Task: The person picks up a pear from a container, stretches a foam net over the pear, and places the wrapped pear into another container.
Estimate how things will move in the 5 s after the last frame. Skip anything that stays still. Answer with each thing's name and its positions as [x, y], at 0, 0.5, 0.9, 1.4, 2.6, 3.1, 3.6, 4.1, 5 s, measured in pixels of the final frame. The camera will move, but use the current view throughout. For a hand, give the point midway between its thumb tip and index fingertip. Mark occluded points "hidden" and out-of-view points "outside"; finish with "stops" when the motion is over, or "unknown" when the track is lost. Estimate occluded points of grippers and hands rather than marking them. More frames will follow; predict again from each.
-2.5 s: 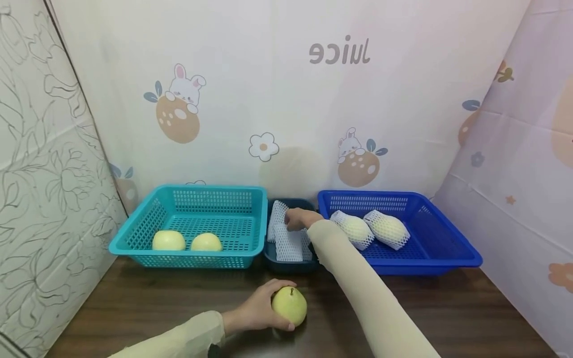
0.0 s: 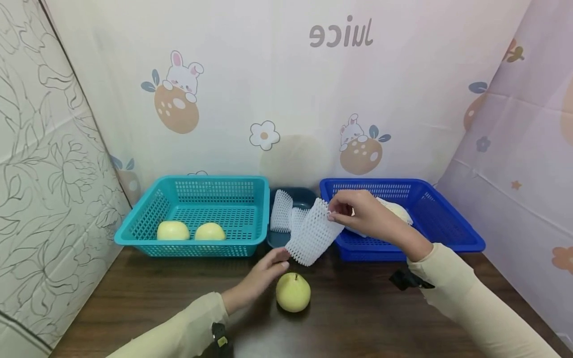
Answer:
white foam net: [314, 232] [308, 228] [304, 229] [299, 229] [277, 250] [298, 240] [297, 263] [293, 280] [294, 289]
left hand: [297, 258] [291, 247] [289, 236] [286, 232] [290, 236] [293, 234] [293, 252] [290, 265] [287, 280]
right hand: [339, 218] [335, 215] [331, 218] [341, 203] [307, 238] [315, 234] [315, 252] [316, 266] [318, 282]

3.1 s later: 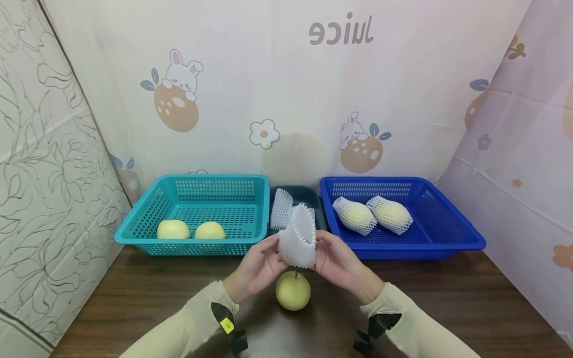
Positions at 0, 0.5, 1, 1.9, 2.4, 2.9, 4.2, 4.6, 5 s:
yellow pear: [293, 290] [293, 290] [293, 290] [293, 292] [294, 295] [292, 287] [294, 266] [294, 262] [289, 261]
white foam net: [298, 239] [297, 261] [294, 279] [294, 287] [294, 293] [292, 285] [294, 266] [294, 263] [289, 261]
left hand: [293, 233] [293, 250] [290, 264] [287, 278] [285, 278] [282, 272] [290, 259] [292, 254] [288, 252]
right hand: [315, 233] [315, 251] [317, 265] [318, 280] [314, 288] [314, 281] [309, 260] [309, 257] [320, 239]

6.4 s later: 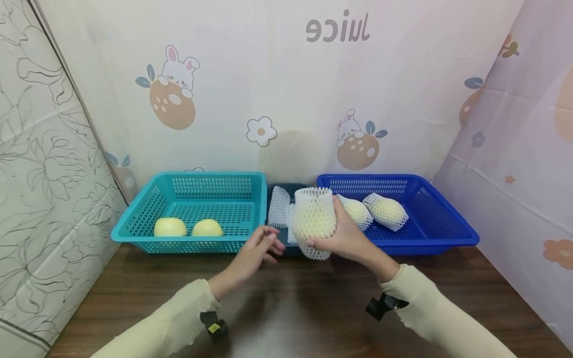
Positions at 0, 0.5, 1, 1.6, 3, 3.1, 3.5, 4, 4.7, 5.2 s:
yellow pear: [314, 224] [371, 187] [404, 192] [402, 226] [407, 232] stops
white foam net: [314, 223] [371, 186] [404, 192] [401, 225] [406, 231] stops
left hand: [286, 234] [251, 230] [254, 239] [254, 240] [254, 240] [254, 240] [254, 242] [253, 242] [253, 243] [250, 234]
right hand: [322, 219] [378, 182] [412, 195] [413, 227] [393, 202] [384, 202] [349, 231] [346, 243] stops

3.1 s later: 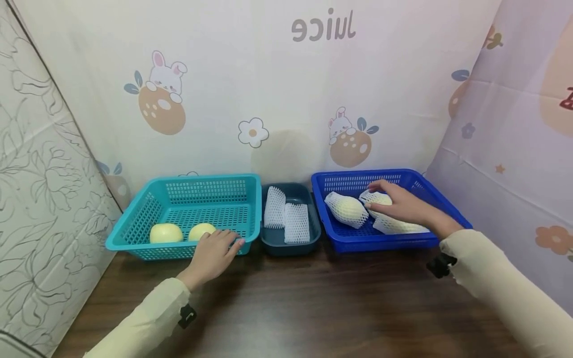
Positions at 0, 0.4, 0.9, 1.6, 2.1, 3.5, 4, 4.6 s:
yellow pear: [202, 233] [202, 233] [202, 233] [202, 233] [202, 233] [208, 233] [208, 228] [206, 210]
left hand: [250, 242] [250, 243] [249, 244] [249, 245] [246, 236] [215, 236] [216, 232] [216, 209]
right hand: [377, 197] [344, 228] [341, 240] stops

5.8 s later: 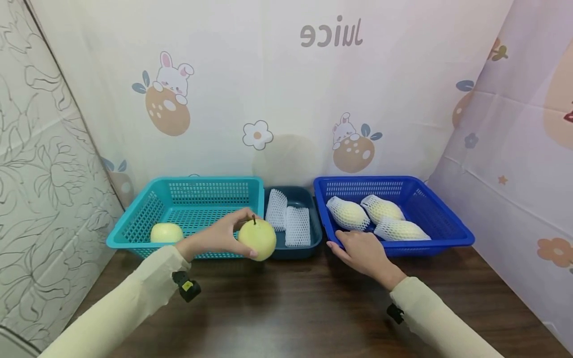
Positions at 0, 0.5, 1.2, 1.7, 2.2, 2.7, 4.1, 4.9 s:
yellow pear: [257, 240] [280, 263] [286, 288] [285, 292] stops
left hand: [267, 239] [291, 264] [296, 286] [296, 290] [296, 292] stops

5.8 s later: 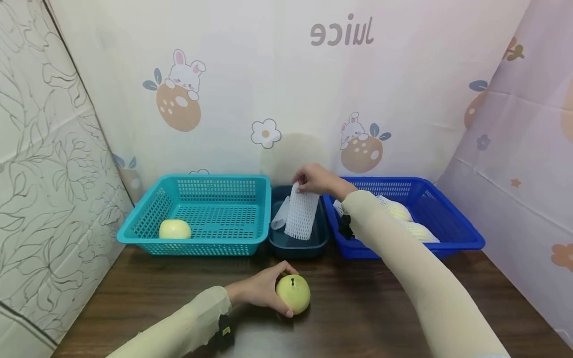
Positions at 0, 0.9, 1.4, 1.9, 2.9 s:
white foam net: [302, 211] [302, 208] [301, 234] [307, 228] [302, 220]
left hand: [304, 295] [311, 294] [311, 293] [303, 274] [292, 231]
right hand: [303, 186] [306, 182] [304, 208] [312, 203] [316, 193]

